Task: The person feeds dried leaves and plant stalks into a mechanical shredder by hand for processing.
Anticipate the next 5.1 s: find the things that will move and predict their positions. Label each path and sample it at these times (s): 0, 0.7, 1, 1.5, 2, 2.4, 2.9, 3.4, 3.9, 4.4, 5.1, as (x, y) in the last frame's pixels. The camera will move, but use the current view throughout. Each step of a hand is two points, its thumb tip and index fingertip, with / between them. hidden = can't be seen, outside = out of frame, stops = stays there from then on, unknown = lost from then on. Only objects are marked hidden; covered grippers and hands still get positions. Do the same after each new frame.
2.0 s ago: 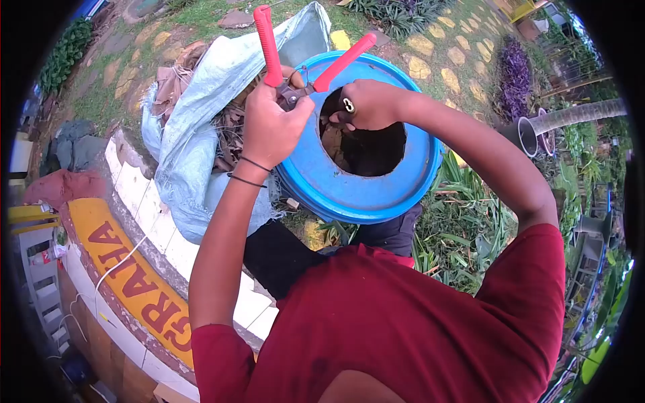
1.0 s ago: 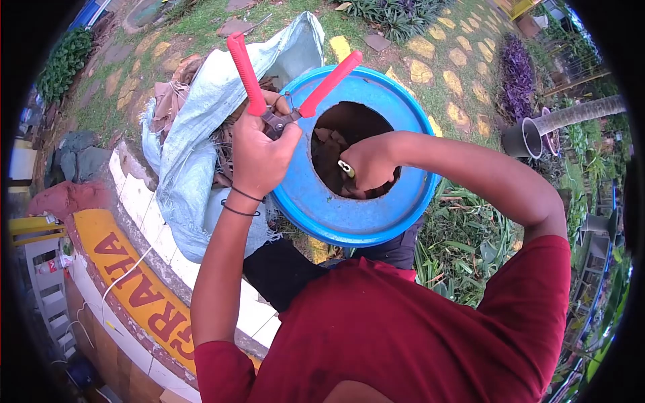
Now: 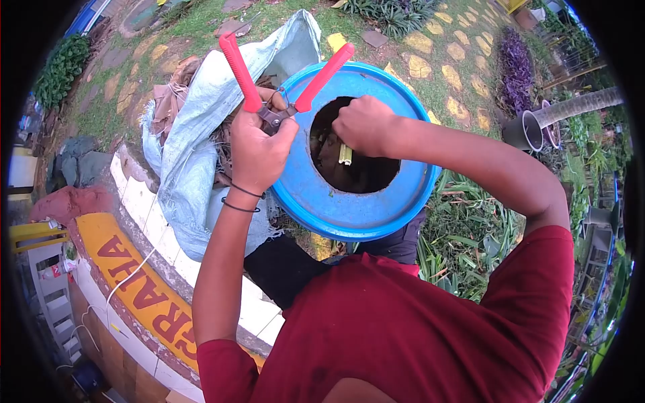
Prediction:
green plant stalk: (346, 153) (336, 133) (337, 140) (334, 134) (344, 133) (342, 173) (330, 153) (324, 160) (320, 149) (351, 109) (398, 109)
right hand: (354, 135)/(356, 132) (349, 123)/(351, 116) (342, 156)/(358, 142) (356, 127)/(356, 123) (355, 139)/(359, 128) (361, 166)/(365, 160) (341, 169)/(352, 156) (335, 174)/(346, 164) (343, 151)/(344, 141) (356, 129)/(363, 128) (384, 123)/(398, 128)

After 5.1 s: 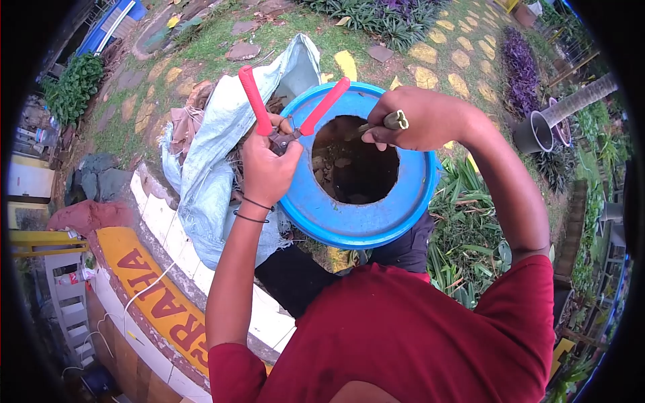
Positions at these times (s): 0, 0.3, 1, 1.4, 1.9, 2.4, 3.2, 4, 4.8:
red-handled pruning shears: (283, 133) (284, 133) (280, 132) (281, 128) (271, 119) (290, 125) (267, 125) (278, 123) (318, 97)
green plant stalk: (385, 124) (373, 139) (327, 159) (356, 110) (519, 192) (468, 168) (422, 145) (426, 145) (423, 135)
left hand: (294, 141)/(286, 133) (295, 140)/(288, 133) (295, 139)/(284, 130) (296, 136)/(288, 128) (289, 130)/(281, 127) (300, 139)/(290, 140) (279, 134)/(264, 149) (290, 135)/(282, 134) (324, 111)/(323, 106)
right hand: (372, 138)/(387, 141) (367, 152)/(378, 156) (349, 165)/(354, 159) (362, 149)/(368, 151) (527, 186)/(508, 194) (474, 165)/(466, 169) (418, 140)/(414, 149) (424, 139)/(418, 149) (424, 131)/(420, 142)

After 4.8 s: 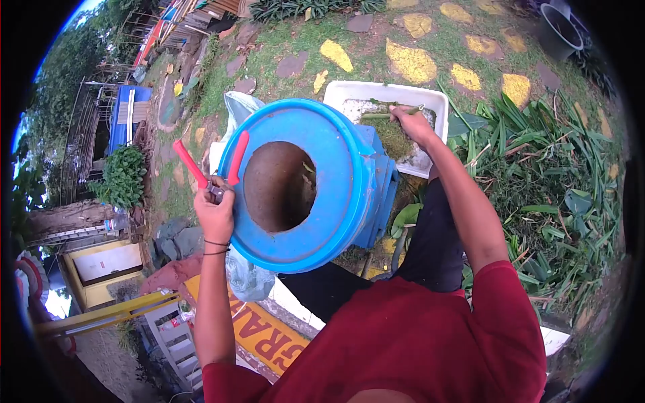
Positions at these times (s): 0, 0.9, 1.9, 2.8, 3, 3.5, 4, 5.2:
red-handled pruning shears: (215, 181) (204, 102) (199, 212) (199, 218) stops
green plant stalk: (391, 114) (397, 73) (221, 241) (260, 205) (278, 215) (276, 218) (257, 205) (274, 199)
left hand: (228, 186)/(223, 185) (217, 105)/(217, 102) (211, 217)/(208, 219) (210, 218)/(207, 221) (212, 216)/(209, 219) (210, 216)/(207, 219) stops
right hand: (389, 108)/(393, 123) (372, 62)/(380, 73) (155, 223)/(249, 244) (264, 217)/(278, 206) (285, 218)/(293, 208) (290, 207)/(301, 204) (275, 212)/(288, 207) (273, 215)/(289, 218)

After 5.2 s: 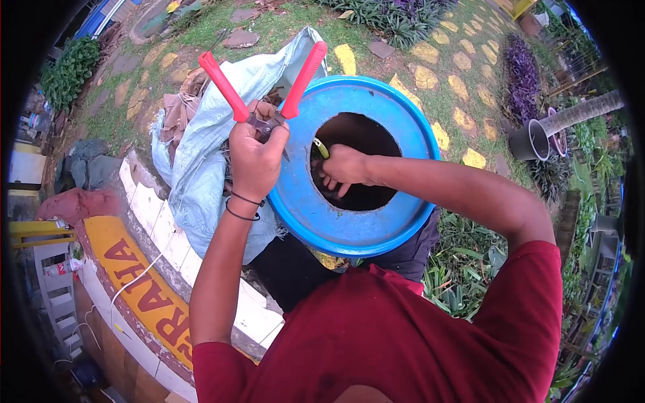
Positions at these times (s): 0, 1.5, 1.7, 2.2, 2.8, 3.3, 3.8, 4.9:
red-handled pruning shears: (264, 118) (266, 116) (267, 116) (267, 115) (267, 116) (251, 104) (178, 157) (286, 29)
green plant stalk: (322, 150) (321, 158) (329, 150) (338, 154) (333, 135) (370, 127) (470, 165) (346, 124)
left hand: (283, 125)/(277, 124) (285, 126)/(278, 126) (285, 126)/(280, 125) (288, 126)/(283, 125) (288, 127)/(283, 127) (274, 111)/(272, 115) (192, 165)/(192, 158) (310, 67)/(310, 47)
right hand: (316, 166)/(324, 178) (336, 163)/(341, 160) (337, 164)/(345, 168) (361, 164)/(367, 160) (325, 160)/(332, 168) (349, 137)/(380, 147) (554, 155)/(510, 176) (229, 56)/(293, 27)

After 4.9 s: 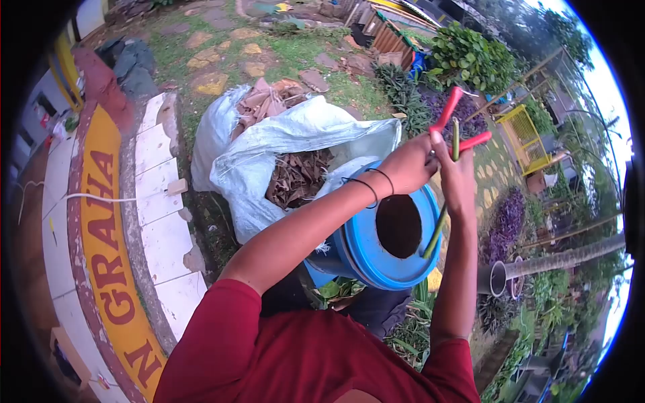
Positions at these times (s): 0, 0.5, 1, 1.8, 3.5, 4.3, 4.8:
red-handled pruning shears: (446, 139) (438, 133) (469, 172) (448, 180) hidden (461, 174) (494, 192)
green plant stalk: (446, 196) (444, 135) (446, 201) (422, 200) hidden (423, 200) (448, 213)
pale blue woven sack of dried leaves: (282, 161) (282, 161) (282, 161) (279, 144) hidden (275, 139) (275, 139)
left hand: (440, 161)/(442, 152) (414, 176)/(403, 165) (277, 196)/(272, 193) (285, 160)/(284, 150) unknown
right hand: (434, 135)/(444, 138) (423, 129)/(442, 134) (463, 158)/(471, 172) (447, 168)/(449, 168) unknown

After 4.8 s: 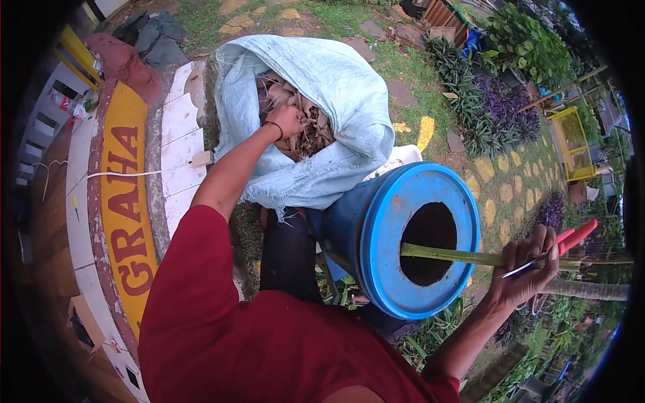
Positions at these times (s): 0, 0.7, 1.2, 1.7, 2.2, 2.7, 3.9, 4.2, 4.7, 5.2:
red-handled pruning shears: (549, 250) (562, 299) (567, 341) (564, 345) (564, 343) (568, 350) (570, 313) (568, 313) (571, 316) (569, 331)
green plant stalk: (489, 259) (515, 298) (531, 326) (527, 331) (521, 323) (526, 325) (514, 295) (506, 298) (516, 299) (519, 315)
handful of dried leaves: (300, 118) (308, 34) (467, 250) (444, 267) (449, 255) (443, 255) hidden hidden hidden hidden
handful of dried leaves: hidden hidden hidden hidden hidden hidden hidden (323, 119) (269, 115) (270, 97)
left hand: (302, 126)/(302, 117) (305, 26)/(315, 27) (452, 258)/(454, 252) (430, 297)/(432, 269) (430, 271)/(440, 262) (428, 256)/(444, 255) (322, 130)/(308, 94) (330, 107)/(325, 101) (251, 105)/(257, 102) (249, 49)/(262, 44)
right hand: (554, 245)/(546, 246) (572, 291)/(562, 289) (575, 338)/(570, 333) (571, 345)/(568, 336) (574, 342)/(568, 337) (577, 348)/(569, 345) (579, 309)/(567, 311) (575, 309)/(565, 309) (581, 312)/(569, 313) (577, 329)/(572, 323)

